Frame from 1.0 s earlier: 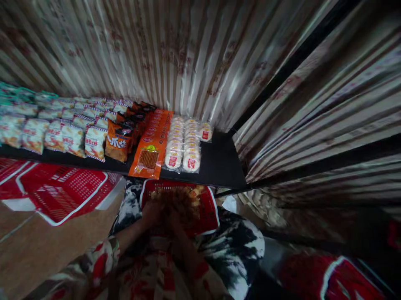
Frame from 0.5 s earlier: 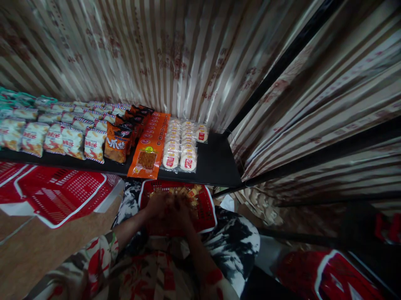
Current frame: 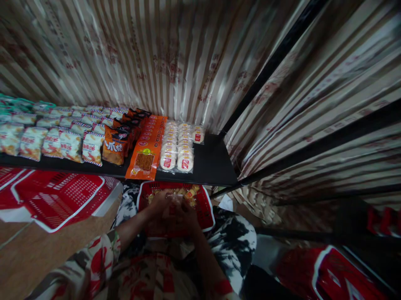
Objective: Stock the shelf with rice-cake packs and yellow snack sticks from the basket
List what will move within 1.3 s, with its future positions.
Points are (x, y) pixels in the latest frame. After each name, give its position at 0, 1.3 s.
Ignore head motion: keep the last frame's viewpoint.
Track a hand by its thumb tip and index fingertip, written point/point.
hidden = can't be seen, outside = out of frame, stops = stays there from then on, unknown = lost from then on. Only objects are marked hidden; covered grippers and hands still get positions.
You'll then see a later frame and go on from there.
white rice-cake pack with red label: (176, 203) (202, 185)
left hand: (170, 197)/(173, 195) (192, 184)/(195, 181)
right hand: (177, 206)/(176, 203) (208, 187)/(207, 184)

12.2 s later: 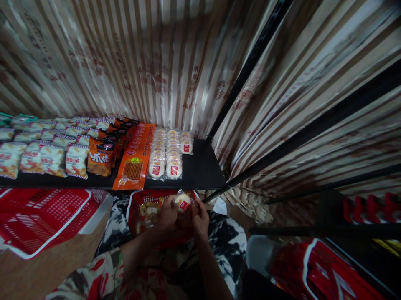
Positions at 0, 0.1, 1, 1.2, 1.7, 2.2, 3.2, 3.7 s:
white rice-cake pack with red label: (182, 202) (182, 202) (193, 186) (195, 181) (197, 171) (194, 164) (189, 152) (187, 151)
left hand: (176, 205)/(179, 199) (175, 205)/(180, 199) (184, 193)/(186, 182) (187, 193)/(190, 181) (196, 189)/(196, 175) (198, 183)/(196, 170) (197, 161)/(193, 156) (197, 160)/(191, 156)
right hand: (194, 204)/(194, 198) (193, 202)/(193, 195) (199, 187)/(200, 184) (200, 184)/(201, 181) (203, 174)/(202, 173) (200, 167)/(200, 165) (194, 156)/(193, 155) (194, 154)/(193, 153)

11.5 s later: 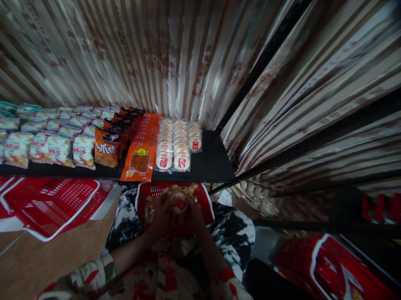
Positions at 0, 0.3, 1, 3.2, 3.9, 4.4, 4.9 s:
white rice-cake pack with red label: (179, 203) (179, 202) (190, 195) (199, 153) (197, 150) stops
left hand: (170, 206)/(175, 205) (170, 204)/(177, 204) (181, 190)/(189, 187) (204, 175)/(202, 160) (206, 172)/(201, 158) (206, 173)/(200, 158) (207, 177)/(206, 162)

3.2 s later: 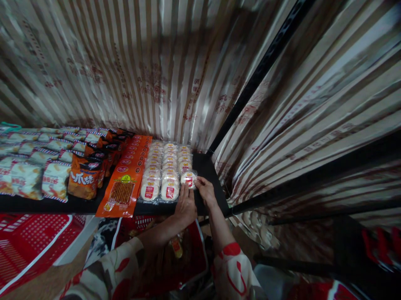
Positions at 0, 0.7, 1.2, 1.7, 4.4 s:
left hand: (193, 207)/(191, 189) (195, 204)/(191, 186) (195, 204)/(189, 186) (197, 210)/(195, 192) (141, 250)/(144, 247)
right hand: (194, 180)/(194, 178) (192, 176)/(192, 174) (191, 176)/(192, 174) (194, 178)/(196, 175) (153, 251)/(150, 247)

